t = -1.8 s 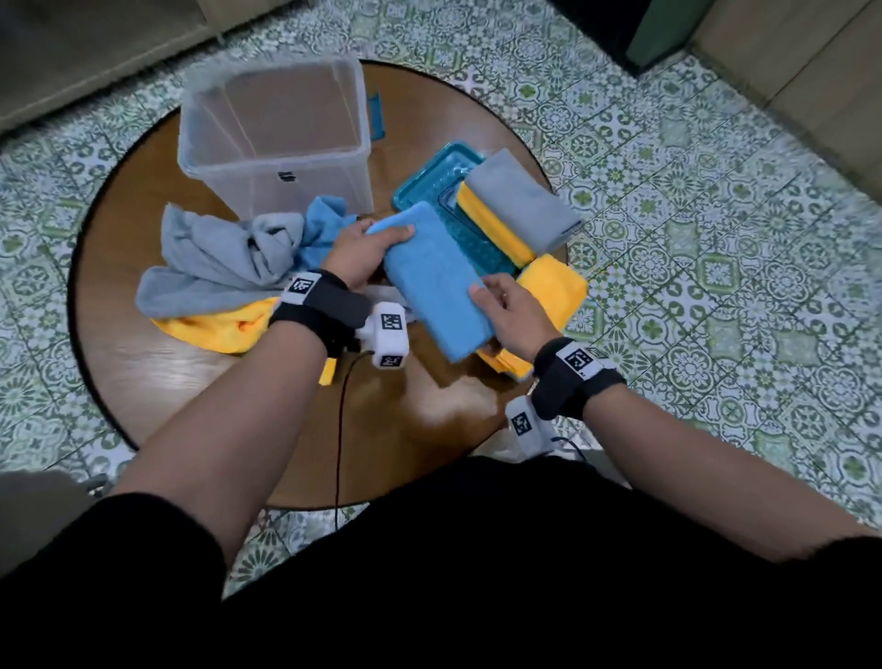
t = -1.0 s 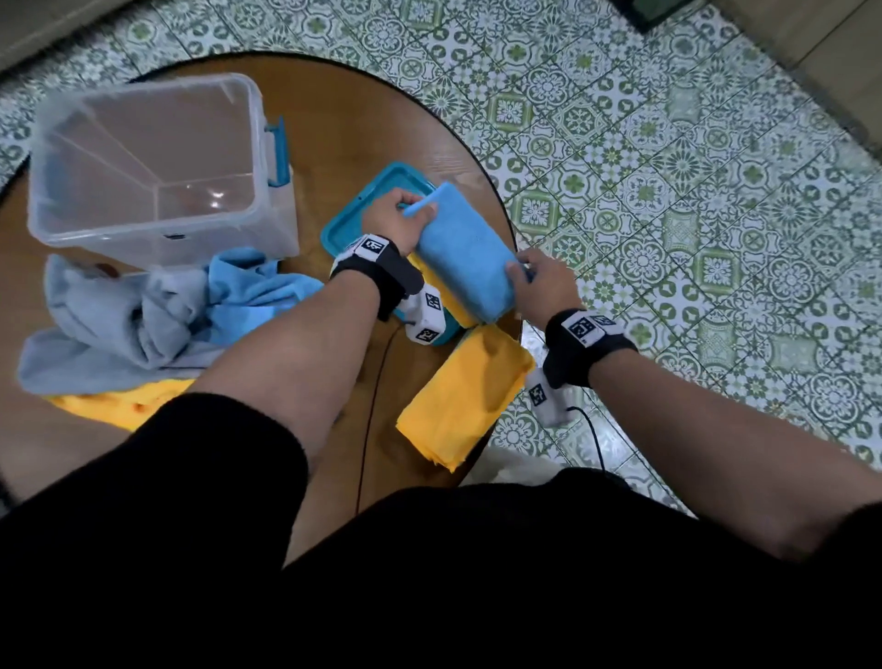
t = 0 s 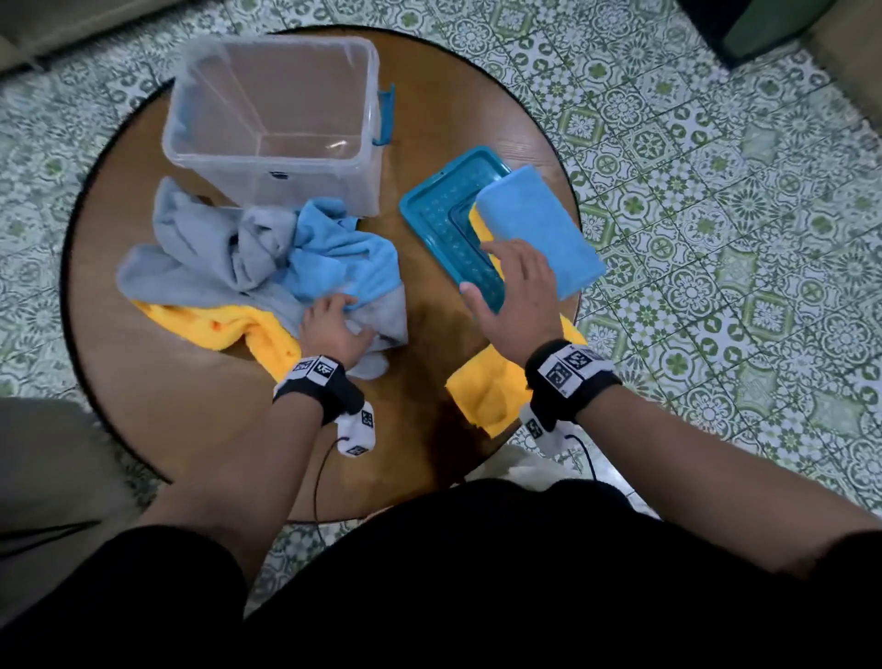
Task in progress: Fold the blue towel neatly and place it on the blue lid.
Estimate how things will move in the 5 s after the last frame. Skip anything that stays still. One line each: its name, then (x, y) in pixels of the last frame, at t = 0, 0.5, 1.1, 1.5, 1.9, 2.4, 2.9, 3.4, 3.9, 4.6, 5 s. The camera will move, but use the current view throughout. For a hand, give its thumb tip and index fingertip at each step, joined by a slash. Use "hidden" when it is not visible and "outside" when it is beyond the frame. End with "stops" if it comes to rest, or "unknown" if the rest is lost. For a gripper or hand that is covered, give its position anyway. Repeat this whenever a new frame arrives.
blue towel: (339, 255) (341, 258) (308, 255) (209, 246) (178, 265) (204, 281) (252, 252) (182, 232) (301, 455) (306, 430) (311, 424)
left hand: (370, 325)/(354, 312) (350, 307)/(337, 273) (325, 239)/(298, 242) (118, 178)/(99, 205) outside outside (135, 307)/(108, 299) outside (207, 495)/(224, 506) (186, 403)/(195, 404) (187, 390)/(198, 397)
right hand: (468, 283)/(485, 253) (392, 356)/(389, 342) (317, 311)/(360, 245) (221, 314)/(255, 245) (102, 250)/(145, 205) (97, 268)/(98, 253) (195, 139)/(241, 119) (272, 199)/(306, 191) (370, 526)/(391, 493) (392, 388)/(397, 397) (403, 382)/(410, 381)

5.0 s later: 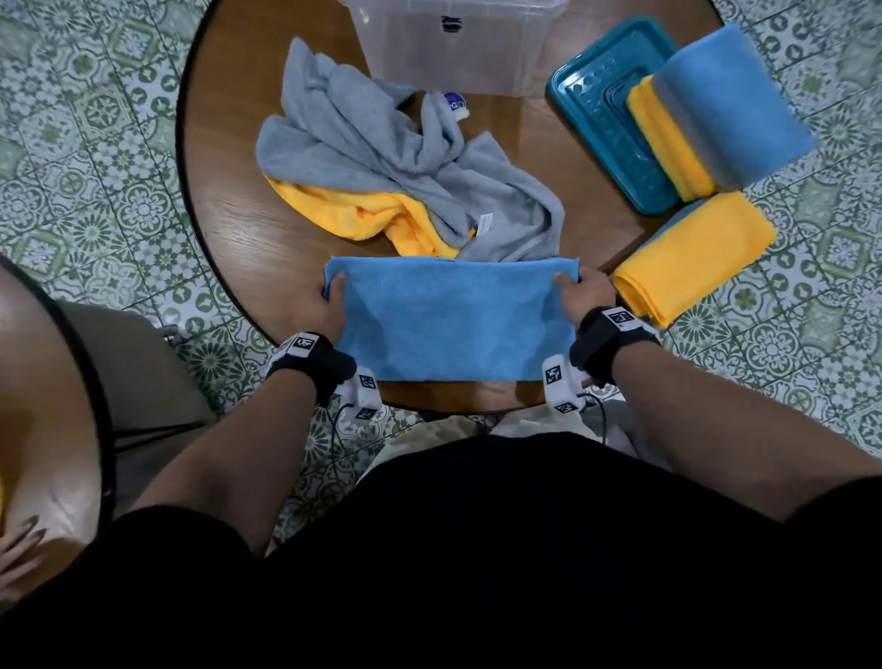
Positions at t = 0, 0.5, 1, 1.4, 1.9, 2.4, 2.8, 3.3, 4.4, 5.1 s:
blue towel: (452, 319) (443, 319) (452, 345) (452, 347) (488, 338) (514, 344) (520, 344) (497, 331) (502, 323) (502, 319)
left hand: (338, 274)/(340, 286) (367, 299)/(326, 309) (369, 340)/(336, 366) (348, 335)/(341, 337) (507, 359)/(499, 349) (475, 317)/(460, 306) (482, 315)/(467, 288) (458, 294)/(439, 272) (457, 348)/(442, 355) (464, 364)/(445, 357)
right hand: (561, 273)/(559, 276) (527, 296)/(536, 279) (514, 377)/(515, 364) (514, 351)/(523, 305) (521, 276)/(482, 309) (555, 327)/(556, 303) (571, 322)/(574, 272) (542, 363)/(521, 346) (531, 381)/(522, 350) (543, 374)/(535, 351)

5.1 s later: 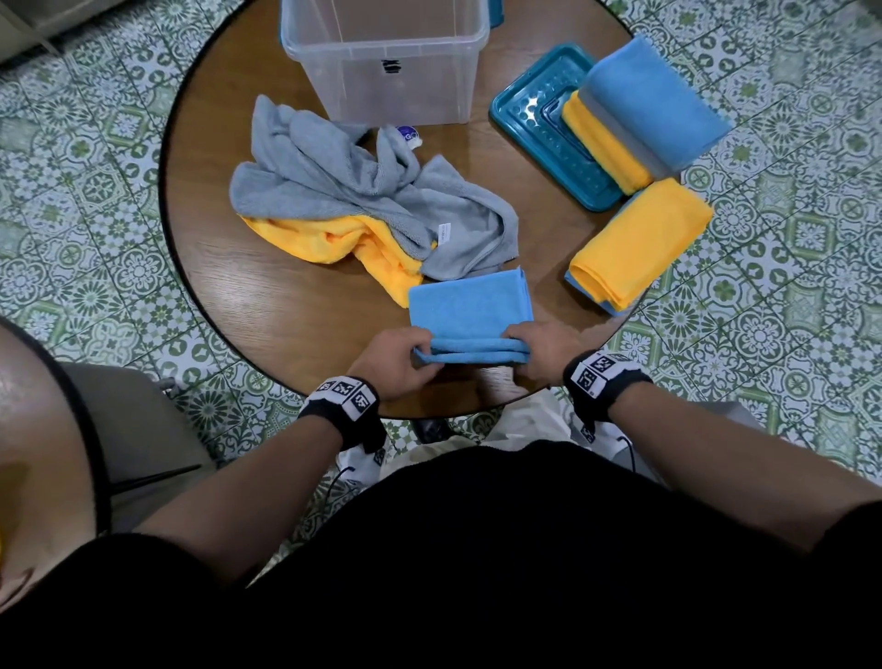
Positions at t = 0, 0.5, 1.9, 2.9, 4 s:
blue towel: (470, 319) (456, 307) (473, 324) (693, 202) (679, 221)
left hand: (438, 366)/(418, 360) (414, 306)/(397, 298) (470, 310)/(461, 303) (642, 246)/(621, 206) (661, 259)/(642, 209)
right hand: (517, 367)/(507, 348) (503, 299)/(510, 300) (479, 323)/(472, 275) (725, 200)/(729, 186) (675, 191)/(668, 207)

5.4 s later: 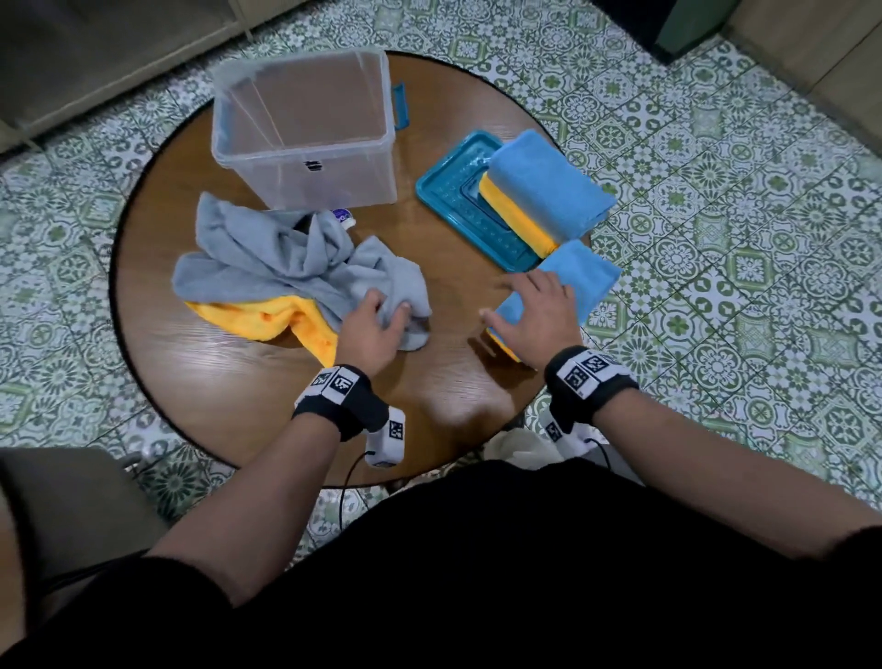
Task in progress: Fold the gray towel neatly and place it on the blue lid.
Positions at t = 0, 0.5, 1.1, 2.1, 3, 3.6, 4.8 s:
gray towel: (386, 287) (337, 306) (326, 319) (260, 202) (368, 403) (372, 396) (378, 403)
left hand: (403, 304)/(383, 317) (300, 309)/(306, 245) (288, 286)/(283, 292) (0, 200)/(3, 181) (246, 392)/(252, 406) (265, 377)/(267, 397) (282, 478)/(284, 471)
right hand: (483, 309)/(499, 286) (329, 305)/(325, 227) (287, 286)/(263, 239) (423, 108)/(418, 109) (446, 345)/(448, 346) (457, 338)/(468, 328) (487, 418)/(492, 415)

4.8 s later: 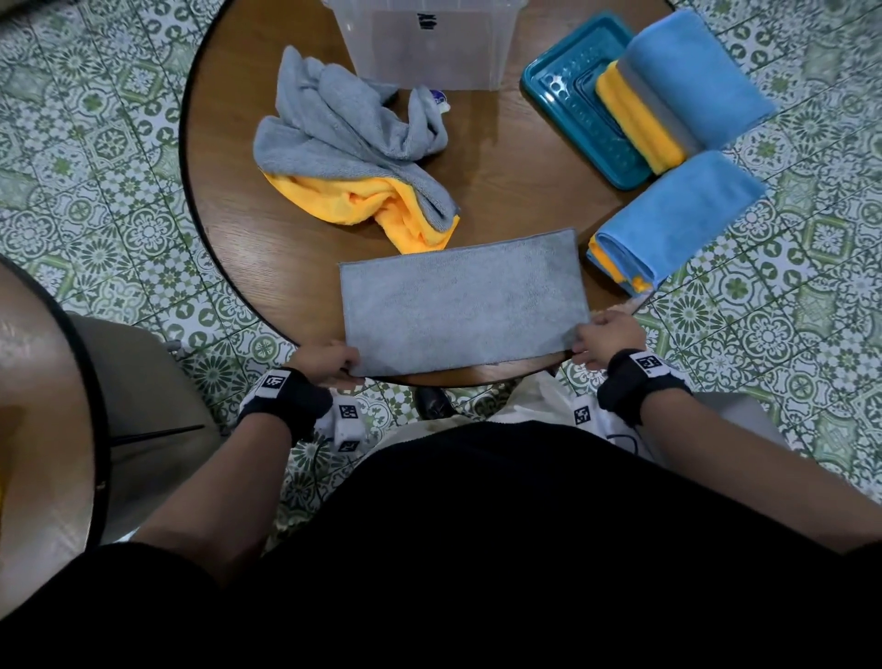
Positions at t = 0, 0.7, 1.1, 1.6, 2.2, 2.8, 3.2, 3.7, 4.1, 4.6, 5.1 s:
gray towel: (463, 305) (462, 310) (461, 308) (444, 309) (479, 306) (486, 307) (484, 308) (484, 305) (483, 308) (483, 293) (482, 291)
left hand: (359, 366)/(359, 361) (353, 331)/(332, 339) (377, 333)/(355, 337) (376, 309)/(365, 274) (436, 286)/(444, 278) (441, 323)/(446, 314) (451, 391)/(449, 357) (440, 358)/(449, 340) (445, 370)/(450, 354) (447, 308)/(442, 299) (450, 348)/(455, 322)
right hand: (575, 336)/(582, 333) (575, 339)/(587, 342) (522, 344)/(515, 338) (484, 289)/(469, 299) (527, 285)/(521, 273) (538, 305)/(521, 287) (522, 348)/(505, 348) (508, 383)/(502, 341) (516, 369)/(502, 343) (520, 331)/(517, 324) (522, 320)/(527, 306)

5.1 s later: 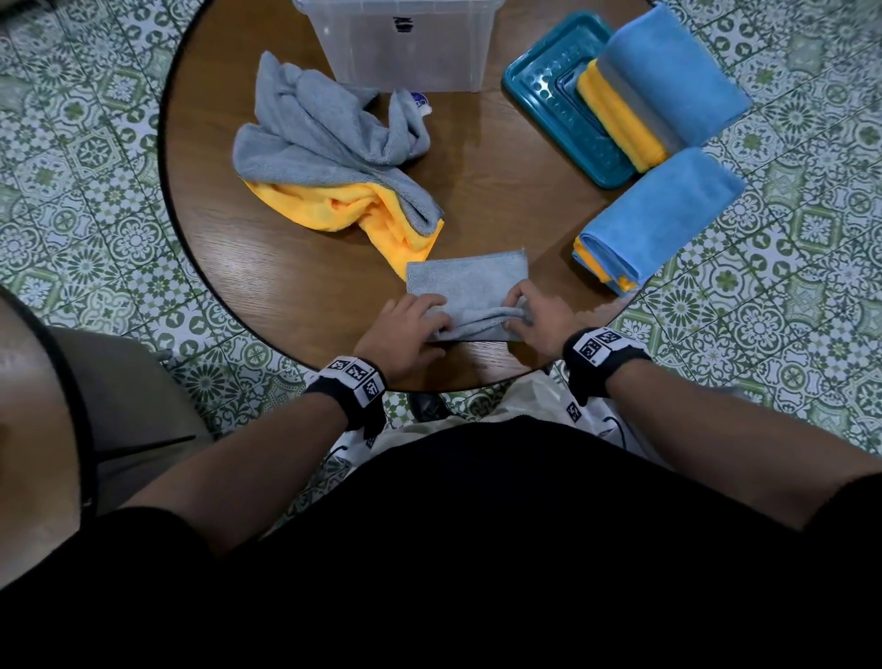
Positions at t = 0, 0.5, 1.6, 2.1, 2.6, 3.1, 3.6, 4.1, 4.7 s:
gray towel: (469, 295) (465, 294) (468, 283) (471, 287) (512, 226) (579, 149) (606, 174) (590, 179) (590, 179)
left hand: (438, 354)/(442, 327) (433, 320)/(416, 320) (425, 268)/(412, 259) (448, 269)/(421, 277) (498, 213)/(488, 204) (569, 151)/(554, 130) (600, 178)/(589, 154) (514, 132)/(492, 121) (329, 129)/(332, 119)
right hand: (509, 324)/(514, 309) (501, 337)/(501, 323) (511, 270)/(531, 277) (508, 291)/(524, 292) (523, 242)/(520, 232) (637, 180)/(625, 181) (645, 207)/(676, 175) (620, 213)/(664, 178) (532, 192)/(561, 150)

